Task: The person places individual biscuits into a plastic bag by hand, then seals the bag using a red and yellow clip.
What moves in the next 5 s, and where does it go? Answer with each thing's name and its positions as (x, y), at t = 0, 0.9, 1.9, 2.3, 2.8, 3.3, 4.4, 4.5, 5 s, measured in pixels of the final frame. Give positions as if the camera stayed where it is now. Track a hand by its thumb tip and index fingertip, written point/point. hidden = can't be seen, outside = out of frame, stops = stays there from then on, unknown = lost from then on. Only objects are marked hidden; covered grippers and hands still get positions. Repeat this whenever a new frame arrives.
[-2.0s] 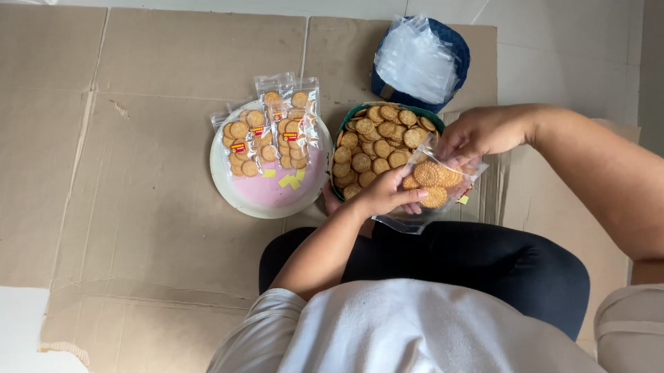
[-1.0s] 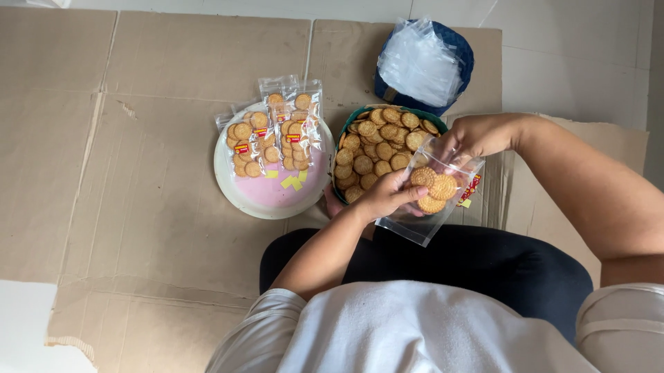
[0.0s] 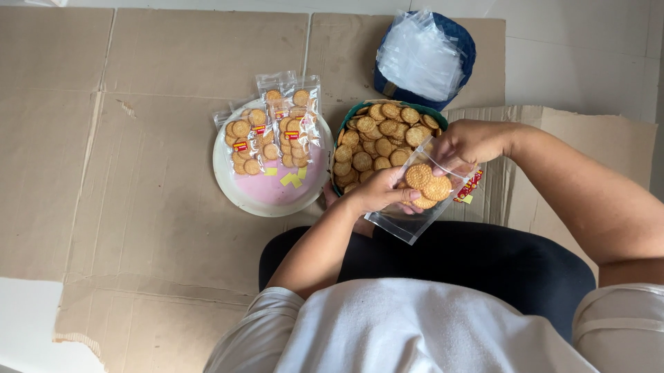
clear plastic zip bag: (420, 192) (427, 189) (412, 177) (412, 181) (408, 189) (416, 186) (417, 187) (413, 184) (406, 176)
round golden biscuit: (437, 188) (450, 169) (443, 140) hidden hidden hidden hidden hidden hidden
round golden biscuit: (418, 176) (423, 176) (417, 173) (418, 177) (416, 186) (425, 189) (435, 154) (454, 113) hidden
round golden biscuit: (424, 198) (431, 194) hidden hidden hidden hidden (430, 186) (424, 182) (418, 173)
round golden biscuit: hidden (409, 190) (399, 175) (399, 178) (400, 182) (405, 182) (409, 183) (405, 180) (400, 174)
left hand: (419, 193)/(422, 180) (418, 203)/(428, 178) (406, 190)/(411, 162) (407, 192)/(413, 169) (401, 194)/(408, 171) (408, 191)/(416, 170) (411, 194)/(418, 171) (402, 195)/(412, 174) (402, 192)/(406, 162)
right hand: (437, 177)/(443, 174) (452, 163)/(454, 161) (455, 130)/(452, 131) (445, 129)/(445, 128) (433, 193)/(422, 184) (437, 186)/(432, 184) (449, 155)/(447, 154) (472, 111)/(470, 113) (429, 159)/(425, 135)

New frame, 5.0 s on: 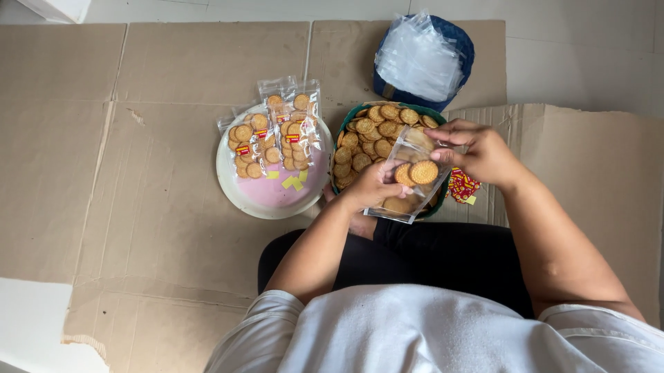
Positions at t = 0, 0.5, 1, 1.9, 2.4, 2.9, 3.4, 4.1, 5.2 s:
clear plastic zip bag: (411, 176) (408, 176) (409, 186) (408, 189) (399, 171) (403, 174) (409, 183) (412, 190) (409, 190)
round golden biscuit: (423, 172) (414, 170) (422, 188) (417, 182) (407, 174) (410, 177) (416, 188) (422, 193) (421, 194)
round golden biscuit: (405, 174) (400, 171) (405, 174) (395, 181) (385, 170) (389, 173) (395, 182) stops
round golden biscuit: hidden hidden hidden hidden hidden hidden (433, 131) (429, 169) (410, 174)
left hand: (407, 192)/(411, 162) (405, 188)/(408, 162) (412, 193)/(414, 168) (412, 196)/(409, 168) (401, 186)/(401, 156) (405, 187)/(407, 154) (406, 198)/(415, 163) (410, 202)/(415, 174) (410, 199)/(413, 178)
right hand: (433, 158)/(428, 134) (434, 179)/(419, 160) (434, 184)/(430, 176) (424, 160)/(418, 167) (433, 146)/(436, 144) (434, 150)/(436, 146) (441, 136)/(444, 118) (438, 176)/(431, 157) (423, 171)/(424, 166)

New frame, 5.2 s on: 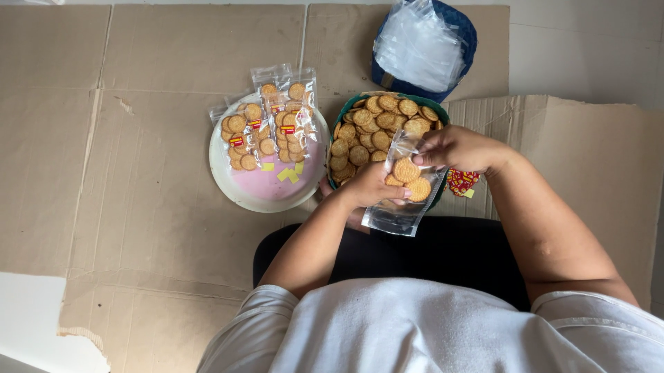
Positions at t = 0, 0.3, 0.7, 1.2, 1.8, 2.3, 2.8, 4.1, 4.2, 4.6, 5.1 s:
clear plastic zip bag: (405, 185) (405, 184) (388, 166) (392, 170) (400, 177) (401, 179) (400, 180) (399, 185) (400, 184) (397, 188) (385, 167)
round golden biscuit: (417, 190) (417, 187) (397, 168) (400, 173) (407, 182) (408, 188) (408, 189) (406, 194) (405, 196) (404, 201) (390, 178)
round golden biscuit: (394, 180) (391, 180) (372, 165) (376, 168) (381, 174) (383, 178) (384, 179) hidden hidden hidden hidden
round golden biscuit: (407, 169) (400, 167) (378, 150) (385, 155) (392, 162) (395, 167) (396, 168) (396, 168) (396, 170) (391, 174) (372, 153)
round golden biscuit: hidden hidden hidden hidden (453, 105) (437, 122) (427, 154) (415, 177) (416, 180) (411, 182) (393, 158)
left hand: (406, 195)/(409, 173) (407, 192)/(409, 172) (389, 174)/(387, 153) (392, 179)/(390, 160) (400, 188)/(400, 166) (399, 192)/(400, 172) (398, 194)/(400, 173) (402, 185)/(404, 173) (403, 186)/(405, 175) (401, 196)/(403, 176) (383, 171)/(383, 156)
right hand: (419, 166)/(420, 162) (410, 165)/(412, 154) (429, 135)/(428, 130) (417, 169)/(422, 166) (459, 107)/(467, 84) (440, 124)/(442, 104) (429, 149)/(427, 143) (420, 178)/(416, 165) (421, 179)/(416, 169) (423, 176)/(408, 169) (429, 132)/(426, 126)

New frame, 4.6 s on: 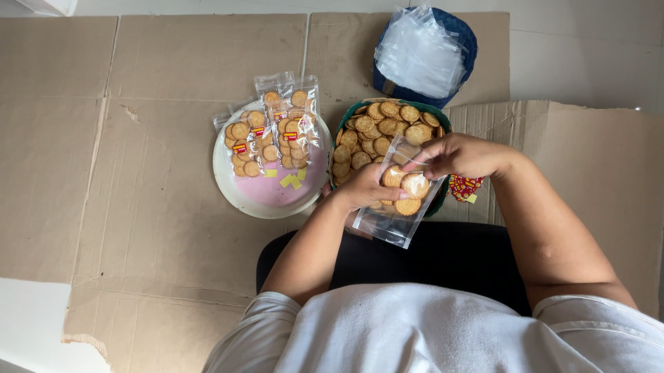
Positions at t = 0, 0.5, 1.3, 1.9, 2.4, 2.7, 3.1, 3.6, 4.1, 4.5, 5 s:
clear plastic zip bag: (400, 192) (388, 170) (386, 164) (393, 176) (399, 183) (401, 185) (403, 187) (402, 191) (402, 192) (399, 194) (383, 174)
round golden biscuit: (408, 204) (393, 182) (392, 173) (395, 188) (401, 196) (402, 199) (406, 202) (408, 204) (411, 203) (407, 207) (389, 188)
round golden biscuit: (394, 177) (376, 156) (374, 151) (383, 161) (391, 170) (393, 172) (397, 176) (396, 176) (397, 175) hidden hidden
round golden biscuit: (415, 185) (396, 162) (394, 155) (402, 170) (409, 180) (411, 183) (415, 186) (418, 186) (420, 185) (415, 189) (394, 169)
round golden biscuit: hidden hidden hidden (451, 115) (432, 130) (425, 141) (416, 153) (412, 161) (410, 159) (402, 164) (380, 145)
left hand: (405, 199)/(407, 179) (387, 174)/(387, 159) (383, 162)/(382, 151) (391, 180)/(394, 163) (399, 190)/(402, 172) (401, 194)/(404, 175) (405, 196)/(409, 178) (409, 195)/(410, 178) (411, 188)/(412, 169) (407, 189)/(408, 170) (385, 168)/(386, 151)
right hand: (427, 179)/(412, 172) (433, 134)/(430, 128) (412, 165)/(415, 151) (468, 111)/(459, 106) (438, 133)/(444, 121) (430, 142)/(435, 130) (425, 151)/(428, 144) (418, 166)/(417, 149) (418, 168)/(427, 150) (414, 166)/(422, 154) (441, 157)/(443, 154)

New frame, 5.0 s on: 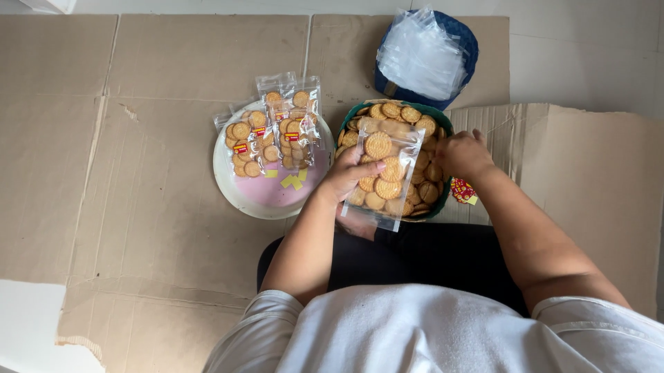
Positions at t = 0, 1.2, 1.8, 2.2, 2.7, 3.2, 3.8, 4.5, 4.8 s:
round golden biscuit: (388, 188) (390, 196) (391, 198) (390, 198) (392, 200) (391, 200) (387, 203) (378, 195) (378, 192)
round golden biscuit: (392, 169) (398, 180) (400, 183) (401, 185) (403, 187) (401, 186) (397, 190) (381, 181) (382, 179)
round golden biscuit: (379, 145) (389, 155) (391, 158) (393, 161) (396, 162) (391, 163) (388, 164) (367, 157) (368, 157)
round golden biscuit: hidden (439, 118) (425, 144) (415, 163) (415, 168) (412, 169) (408, 170) (386, 164) (386, 161)
left hand: (384, 168)/(384, 151) (391, 180)/(392, 159) (393, 184)/(396, 159) (395, 187)/(397, 163) (396, 187)/(399, 166) (397, 186)/(397, 166) (398, 184)/(399, 159) (382, 165)/(384, 139) (378, 170)/(381, 138)
right hand: (439, 158)/(441, 155) (449, 117)/(450, 106) (434, 142)/(431, 127) (423, 160)/(409, 151) (414, 172)/(412, 158) (415, 173)/(411, 161) (413, 176)/(411, 162) (425, 125)/(426, 120) (420, 162)/(425, 149)

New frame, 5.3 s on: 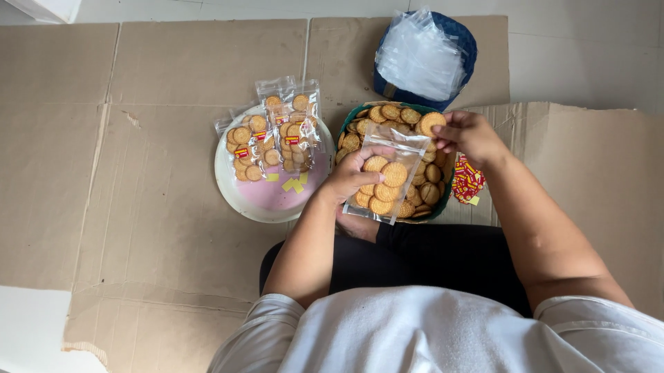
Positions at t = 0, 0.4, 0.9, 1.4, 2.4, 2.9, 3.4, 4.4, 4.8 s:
clear plastic zip bag: (385, 173) (393, 183) (393, 185) (394, 184) (398, 186) (393, 180) (381, 171) (386, 184) (386, 185)
round golden biscuit: (381, 205) (385, 213) (385, 215) (389, 215) (396, 218) (392, 213) (384, 204) (379, 214) (379, 216)
round golden biscuit: (387, 192) (392, 201) (392, 202) (395, 200) (403, 202) (396, 197) (386, 187) (386, 201) (387, 203)
round golden biscuit: (376, 166) (384, 175) (385, 176) (386, 174) (388, 176) hidden hidden hidden hidden
round golden biscuit: (393, 174) (401, 185) (402, 187) (405, 184) (410, 186) (403, 179) (390, 169) (397, 187) (397, 189)
round golden biscuit: (433, 123) (439, 122) (421, 143) (405, 158) (402, 164) (385, 157) (371, 150) (386, 165) (388, 166)
left hand: (384, 181)/(391, 149) (389, 194)/(402, 162) (388, 191)/(403, 162) (392, 191)/(403, 165) (401, 190)/(403, 165) (399, 179)/(398, 158) (382, 168)/(379, 149) (391, 189)/(392, 168) (394, 183)/(395, 169)
right hand: (436, 128)/(436, 125) (444, 120)/(448, 108) (426, 146)/(431, 129) (420, 153)/(420, 147) (414, 166)/(415, 155) (416, 136)/(405, 113) (406, 181)/(406, 167) (421, 151)/(421, 142) (426, 154)/(415, 139)

